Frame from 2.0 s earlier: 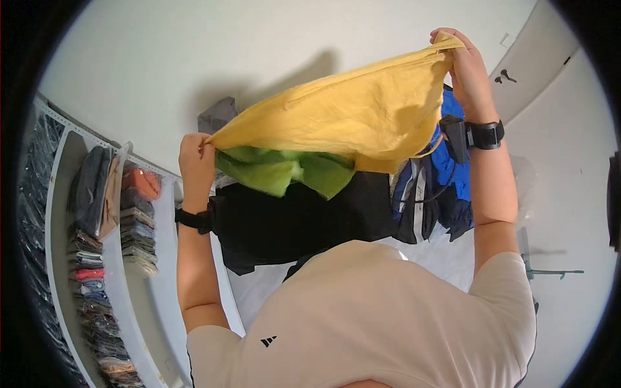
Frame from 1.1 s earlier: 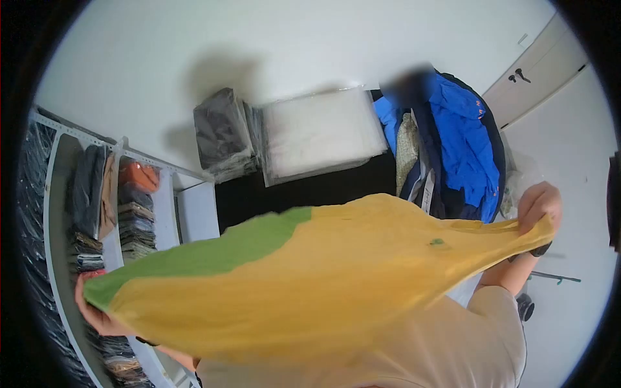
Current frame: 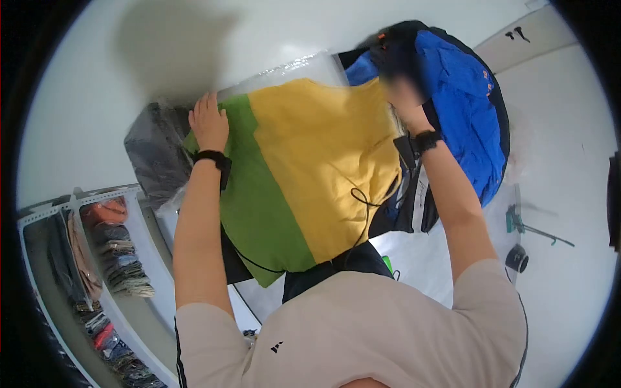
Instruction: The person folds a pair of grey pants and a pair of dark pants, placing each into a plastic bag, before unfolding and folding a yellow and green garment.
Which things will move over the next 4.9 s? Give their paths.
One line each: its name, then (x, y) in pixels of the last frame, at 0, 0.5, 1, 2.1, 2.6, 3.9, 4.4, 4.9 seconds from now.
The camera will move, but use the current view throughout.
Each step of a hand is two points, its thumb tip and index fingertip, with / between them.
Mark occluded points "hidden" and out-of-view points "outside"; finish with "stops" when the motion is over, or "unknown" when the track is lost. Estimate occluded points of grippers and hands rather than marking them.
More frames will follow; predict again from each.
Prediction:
yellow and green sleeveless top: (296, 170) (306, 176) (312, 184) (309, 196) (296, 205) (311, 196) (315, 202) (309, 191)
left hand: (218, 110)/(214, 99) (244, 249)/(236, 244) (255, 264)/(234, 263) (259, 283)/(259, 284) (271, 287)/(268, 281) (258, 288)/(261, 285) (249, 298)/(252, 297) (228, 258)/(227, 250)
right hand: (390, 93)/(394, 82) (398, 157)/(400, 151) (426, 170)/(429, 158) (429, 193)/(438, 190) (241, 173)/(247, 158) (427, 195)/(433, 198) (435, 205)/(430, 204) (427, 179)/(422, 179)

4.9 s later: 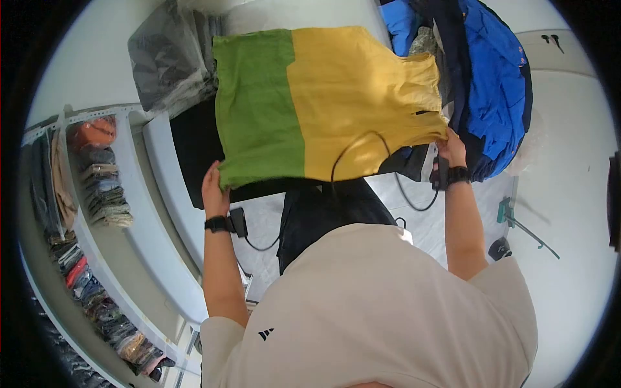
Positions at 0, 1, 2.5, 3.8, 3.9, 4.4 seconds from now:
yellow and green sleeveless top: (325, 105) (328, 95) (320, 124) (322, 119) (323, 121) (326, 151)
left hand: (217, 171)/(218, 162) (274, 135)/(281, 125) (228, 172)/(228, 162) (240, 76)/(243, 70) (239, 84)/(244, 78) (242, 190)/(244, 186)
right hand: (447, 127)/(441, 126) (387, 112)/(385, 100) (387, 146)/(390, 135) (368, 67)/(370, 65) (377, 74)/(377, 70) (390, 163)/(381, 159)

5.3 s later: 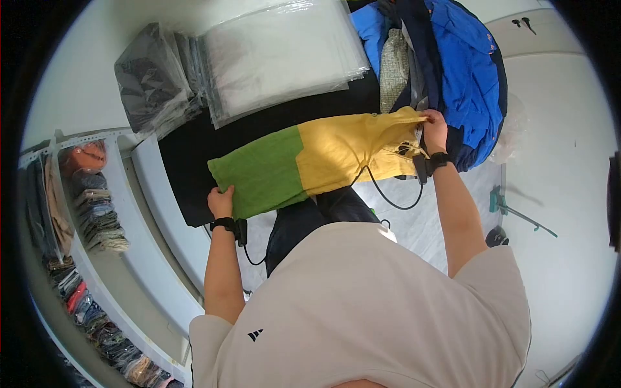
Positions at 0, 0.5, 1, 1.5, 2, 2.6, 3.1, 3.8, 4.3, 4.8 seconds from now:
yellow and green sleeveless top: (318, 157) (308, 159) (290, 161) (292, 161) (290, 163) (316, 149) (322, 150) stops
left hand: (231, 187)/(219, 190) (212, 185)/(207, 183) (207, 197)/(202, 201) (206, 199)/(199, 200) (213, 208)/(205, 198) (287, 186)/(279, 162) (266, 195)/(257, 188) (268, 185)/(254, 184) (313, 167)/(313, 151) (311, 160)/(306, 160)
right hand: (425, 120)/(421, 113) (421, 117)/(421, 114) (352, 135)/(347, 119) (384, 128)/(390, 120) (322, 169)/(315, 151) (314, 140)/(306, 152) (310, 175)/(310, 168) (392, 125)/(405, 135) (393, 118)/(401, 127) (388, 118)/(398, 124)

